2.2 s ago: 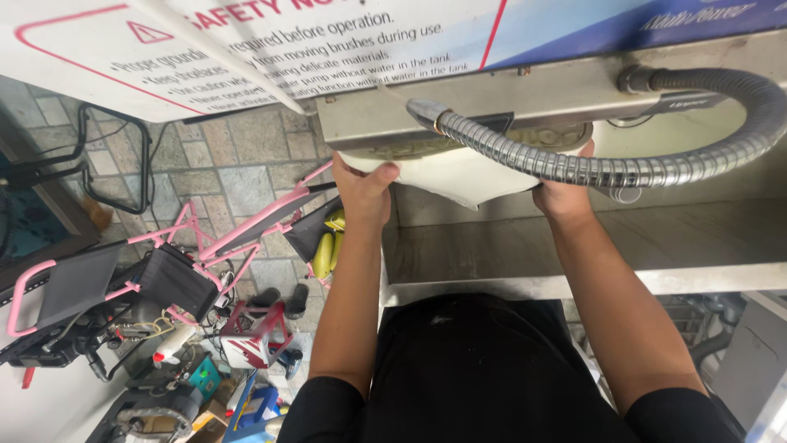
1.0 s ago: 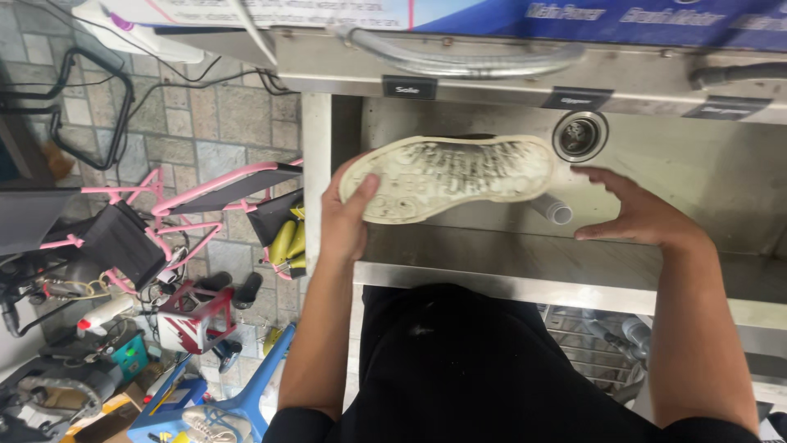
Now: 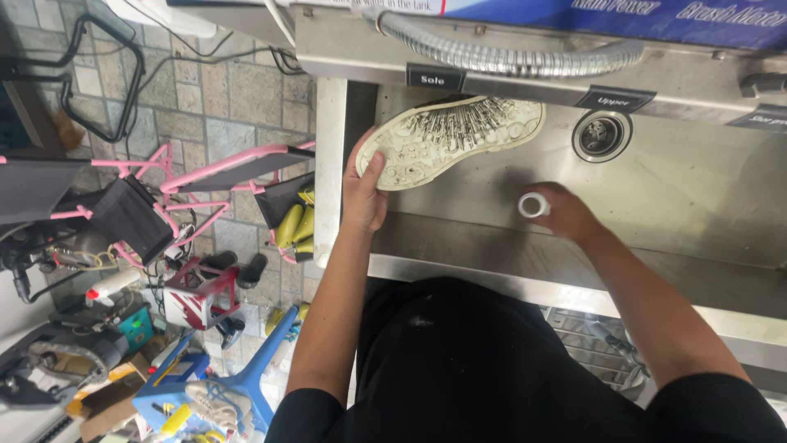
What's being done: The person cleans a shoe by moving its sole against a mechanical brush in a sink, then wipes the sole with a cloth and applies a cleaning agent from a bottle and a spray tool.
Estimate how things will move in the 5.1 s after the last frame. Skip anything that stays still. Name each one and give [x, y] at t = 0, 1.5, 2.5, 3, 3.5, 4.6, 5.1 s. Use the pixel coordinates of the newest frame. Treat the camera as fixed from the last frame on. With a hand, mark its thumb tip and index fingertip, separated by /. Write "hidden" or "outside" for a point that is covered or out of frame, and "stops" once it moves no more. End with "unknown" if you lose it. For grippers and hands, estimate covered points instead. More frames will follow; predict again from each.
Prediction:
white-soled sneaker: [449, 140] [444, 143] [428, 140] [432, 126] [434, 130] [413, 133] [358, 111]
small white plastic bottle: [534, 204] [521, 166] hidden hidden hidden [527, 181] [527, 181]
left hand: [378, 156]/[375, 133] [375, 151]/[376, 127] [350, 112]/[363, 101] [373, 113]/[362, 56] [374, 100]/[365, 67] [345, 120]/[349, 75] [295, 99]/[296, 71]
right hand: [522, 222]/[523, 192] [499, 177]/[535, 167] [480, 182]/[506, 112] [490, 137]/[501, 105] [500, 121]/[499, 107] [474, 136]/[492, 98] [425, 112]/[431, 87]

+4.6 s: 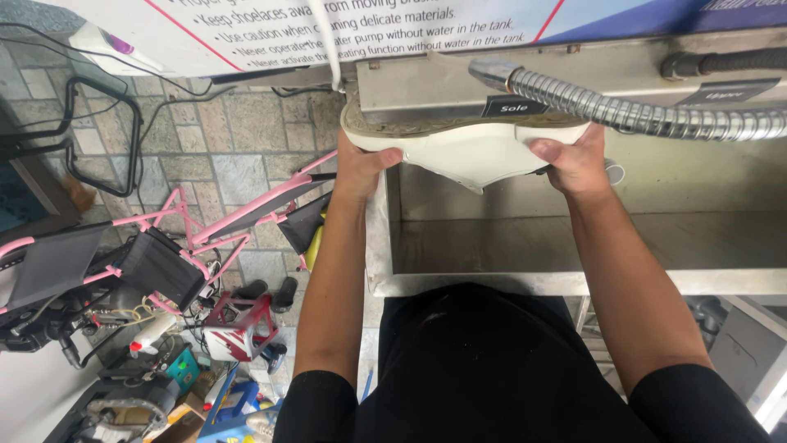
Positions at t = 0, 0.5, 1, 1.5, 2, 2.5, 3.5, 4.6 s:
white-soled sneaker: [467, 146] [401, 132] [409, 135] [412, 143] [435, 156] [472, 233] [588, 210] [503, 159]
left hand: [398, 148]/[387, 97] [340, 134]/[329, 102] [352, 129]/[345, 97] [352, 141]/[341, 106] [368, 186]/[357, 124] [374, 254]/[381, 190] [496, 246]/[480, 140] [387, 111]/[412, 88]
right hand: [536, 139]/[546, 94] [470, 119]/[470, 91] [478, 117]/[476, 86] [482, 128]/[484, 97] [501, 174]/[512, 113] [539, 271]/[576, 184] [687, 293]/[678, 184] [581, 189]/[551, 147]

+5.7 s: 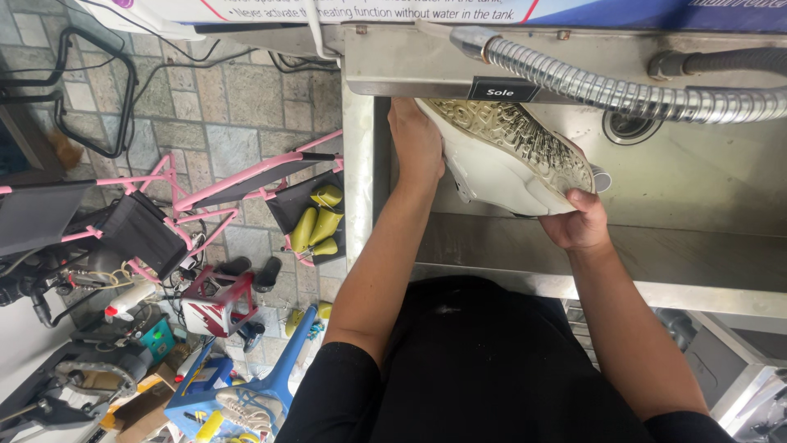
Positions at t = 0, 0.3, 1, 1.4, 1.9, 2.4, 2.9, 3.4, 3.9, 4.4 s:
left hand: [395, 87]/[430, 77] [409, 86]/[437, 82] [407, 86]/[434, 78] [410, 85]/[435, 76] [387, 88]/[417, 72] [408, 81]/[430, 69] [390, 100]/[413, 75] [417, 77]/[431, 64] [402, 77]/[416, 64] [388, 89]/[417, 71]
right hand: [574, 195]/[552, 151] [577, 198]/[558, 151] [575, 192]/[558, 142] [582, 194]/[566, 142] [565, 190]/[545, 143] [579, 189]/[563, 140] [586, 197]/[571, 140] [584, 190]/[575, 135] [574, 184]/[557, 132] [575, 202]/[562, 140]

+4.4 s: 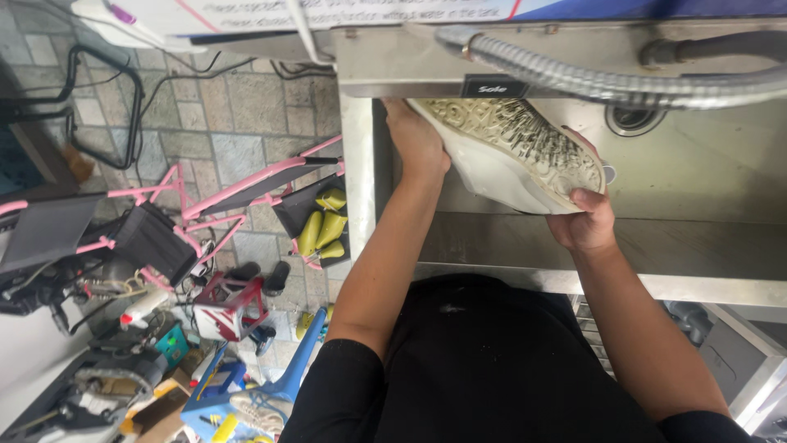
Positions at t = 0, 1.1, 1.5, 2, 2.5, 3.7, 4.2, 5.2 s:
white-soled sneaker: [504, 150] [495, 146] [483, 136] [478, 135] [478, 141] [471, 152] [463, 144] [498, 212]
left hand: [388, 88]/[417, 69] [446, 62]/[460, 64] [448, 47]/[472, 55] [433, 48]/[456, 51] [404, 59]/[440, 49] [411, 50]/[445, 49] [400, 49]/[431, 51] [437, 207]/[419, 135]
right hand: [579, 195]/[564, 133] [524, 189]/[498, 162] [506, 182]/[489, 136] [502, 182]/[502, 117] [516, 194]/[486, 155] [493, 209]/[493, 137] [492, 192]/[473, 144] [592, 252]/[567, 180]

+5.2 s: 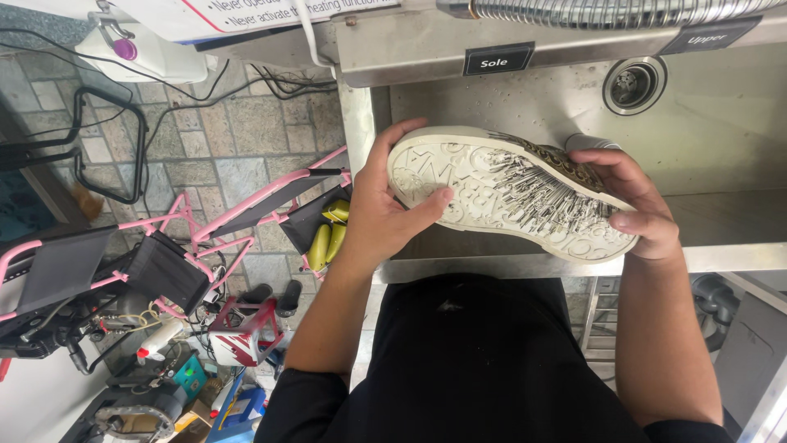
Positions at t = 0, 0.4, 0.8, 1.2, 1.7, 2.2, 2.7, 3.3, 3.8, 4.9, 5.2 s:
white-soled sneaker: [512, 193] [508, 194] [499, 187] [474, 170] [452, 174] [407, 163] [398, 137] [387, 134] [398, 141] [451, 191] [473, 184]
left hand: [450, 192]/[424, 123] [435, 174]/[421, 130] [410, 161]/[410, 130] [365, 149]/[373, 131] [345, 173]/[346, 153] [360, 213]/[339, 170] [387, 191]/[345, 147] [384, 190]/[340, 142] [386, 203]/[361, 159] [386, 215]/[381, 179] [389, 210]/[386, 173]
right hand: [613, 223]/[577, 156] [614, 212]/[576, 152] [603, 195]/[564, 147] [606, 188]/[549, 135] [589, 178]/[533, 122] [498, 80]/[445, 86] [454, 28]/[402, 42] [434, 25]/[392, 41] [453, 30]/[408, 44] [525, 172]/[519, 108] [574, 149]/[549, 105]

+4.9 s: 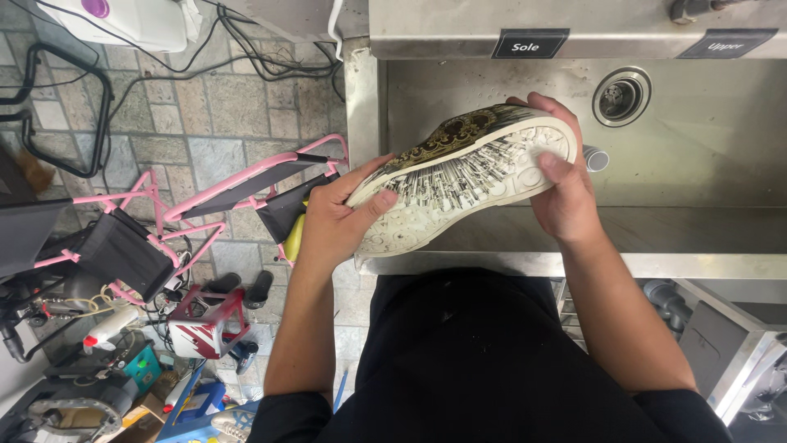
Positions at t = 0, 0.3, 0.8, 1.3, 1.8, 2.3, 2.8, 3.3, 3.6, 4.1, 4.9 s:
white-soled sneaker: [465, 176] [487, 171] [530, 171] [542, 172] [534, 174] [550, 169] [497, 170] [477, 113] [497, 127] [508, 161] outside
left hand: [396, 195]/[391, 159] [402, 191]/[399, 152] [435, 226]/[433, 147] [432, 182]/[441, 147] [420, 159]/[430, 139] [449, 177]/[442, 117] [409, 123]/[445, 99] [417, 45]/[456, 46] [440, 54]/[466, 54] [430, 88]/[464, 79] outside
right hand: [544, 161]/[537, 98] [592, 142]/[565, 99] [652, 153]/[613, 113] [661, 161]/[624, 122] [651, 179]/[622, 138] [657, 208]/[627, 151] [569, 233]/[540, 188] [527, 141]/[487, 126] [533, 164]/[500, 142] [560, 216]/[530, 175] outside

